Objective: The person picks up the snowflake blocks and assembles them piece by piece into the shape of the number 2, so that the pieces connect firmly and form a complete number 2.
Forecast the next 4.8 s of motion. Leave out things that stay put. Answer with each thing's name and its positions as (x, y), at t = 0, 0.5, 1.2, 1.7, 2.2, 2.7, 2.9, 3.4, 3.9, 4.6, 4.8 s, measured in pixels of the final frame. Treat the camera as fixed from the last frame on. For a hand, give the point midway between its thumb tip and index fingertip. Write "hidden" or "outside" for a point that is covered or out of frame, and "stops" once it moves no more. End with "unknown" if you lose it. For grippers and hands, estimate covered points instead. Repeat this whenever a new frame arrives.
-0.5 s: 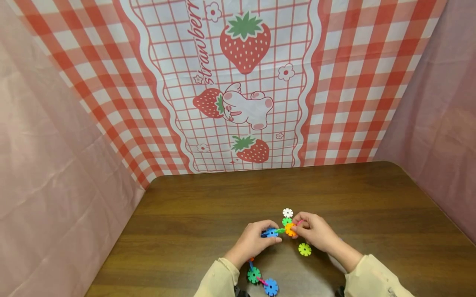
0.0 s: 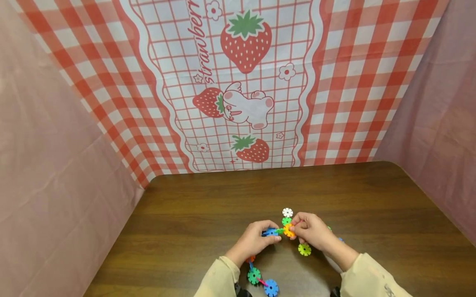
orange snowflake block: (289, 231) (288, 233) (283, 229) (283, 229) (282, 229) (284, 231) (284, 232) (281, 234) (278, 233) (281, 234) (282, 235)
green snowflake block: (286, 221) (286, 221) (287, 221) (291, 225) (292, 224) (292, 229) (291, 229) (289, 231) (287, 231) (290, 232) (291, 232)
blue snowflake block: (340, 241) (340, 241) (340, 241) (340, 241) (340, 241) (340, 241) (340, 241) (340, 241) (340, 241) (319, 235) (310, 234)
right hand: (293, 227) (292, 229) (290, 220) (294, 223) (297, 223) (297, 228) (296, 229) (299, 224) (324, 230) (321, 231) (313, 229)

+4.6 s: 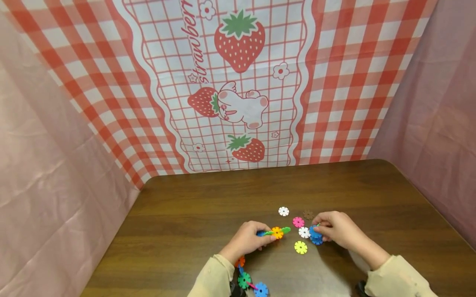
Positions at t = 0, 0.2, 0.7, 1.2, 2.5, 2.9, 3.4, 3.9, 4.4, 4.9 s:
multicolored snowflake block chain: (242, 258) (243, 258) (245, 258) (244, 258) (245, 224) (242, 212) (246, 205) (250, 204) (248, 203) (253, 203)
green snowflake block: (286, 230) (287, 230) (289, 232) (288, 232) (285, 226) (279, 230) (276, 236) stops
blue snowflake block: (315, 232) (306, 232) (299, 230) (297, 231) (293, 228) (287, 235) (281, 241) (279, 240) stops
yellow snowflake block: (300, 247) (300, 247) (300, 247) (300, 247) (300, 247) (300, 247) (300, 247) (303, 250) (292, 236) (285, 233)
left hand: (279, 238) (280, 237) (283, 238) (282, 238) (291, 239) (286, 228) (281, 239) stops
right hand: (316, 228) (309, 227) (301, 224) (299, 226) (296, 225) (292, 233) (300, 238) (305, 246) (296, 232) (289, 229)

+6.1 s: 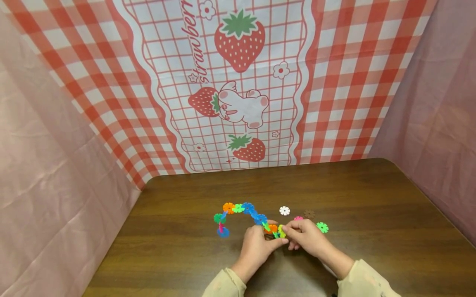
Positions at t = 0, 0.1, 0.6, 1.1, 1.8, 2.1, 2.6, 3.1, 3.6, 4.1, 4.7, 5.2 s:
multicolored snowflake block chain: (248, 209) (249, 207) (246, 204) (247, 205) (250, 204) (253, 204) (260, 205) (251, 206) (249, 204) (248, 204) (252, 205) (256, 207)
white snowflake block: (304, 233) (304, 233) (304, 233) (305, 230) (286, 225) (284, 228) (285, 233) (281, 230) stops
blue snowflake block: (316, 239) (316, 239) (316, 239) (316, 239) (316, 239) (316, 239) (316, 239) (316, 239) (318, 238) (313, 235) (293, 222) (287, 221)
left hand: (287, 232) (287, 231) (284, 232) (284, 233) (287, 235) (287, 237) (288, 244) (285, 235) stops
right hand: (285, 232) (285, 232) (304, 226) (307, 229) (289, 224) (289, 228) (291, 235) (304, 229) (318, 239) (311, 232) (298, 219) (291, 217)

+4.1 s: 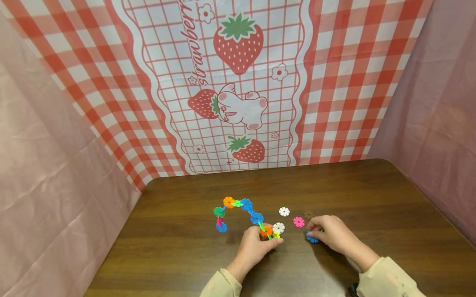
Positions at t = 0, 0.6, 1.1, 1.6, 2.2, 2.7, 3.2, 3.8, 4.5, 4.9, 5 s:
multicolored snowflake block chain: (248, 205) (251, 206) (256, 208) (257, 209) (255, 208) (252, 209) (250, 208) (250, 208) (254, 210) stops
blue snowflake block: (312, 236) (292, 223) (287, 221) (285, 224) (283, 223) (280, 220) (279, 218) (279, 217) (283, 219) stops
green snowflake block: hidden hidden hidden hidden hidden hidden (320, 228) (318, 227) (292, 212) (289, 211) (288, 211)
right hand: (310, 233) (297, 219) (290, 218) (287, 224) (288, 224) (304, 218) (321, 224) (322, 224) (298, 211) stops

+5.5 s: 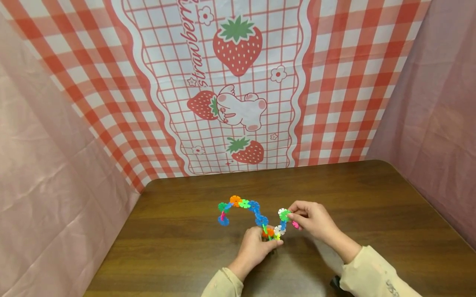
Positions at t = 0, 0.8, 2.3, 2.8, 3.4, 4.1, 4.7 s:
pink snowflake block: (297, 224) (297, 224) (296, 221) (291, 208) (291, 211) stops
right hand: (291, 215) (297, 216) (300, 217) (294, 204) (294, 206) (291, 211) (290, 213)

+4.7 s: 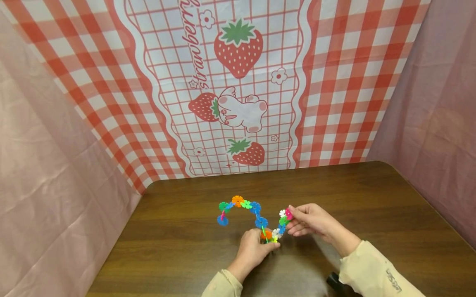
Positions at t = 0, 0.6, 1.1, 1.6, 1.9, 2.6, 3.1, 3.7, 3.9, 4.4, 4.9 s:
brown snowflake block: hidden hidden (309, 216) (309, 216) (309, 217) (307, 214) (300, 206) (296, 207) stops
right hand: (291, 214) (294, 209) (310, 214) (309, 216) (312, 219) (307, 212) (307, 204) (302, 206) (299, 206) (298, 201) (300, 209)

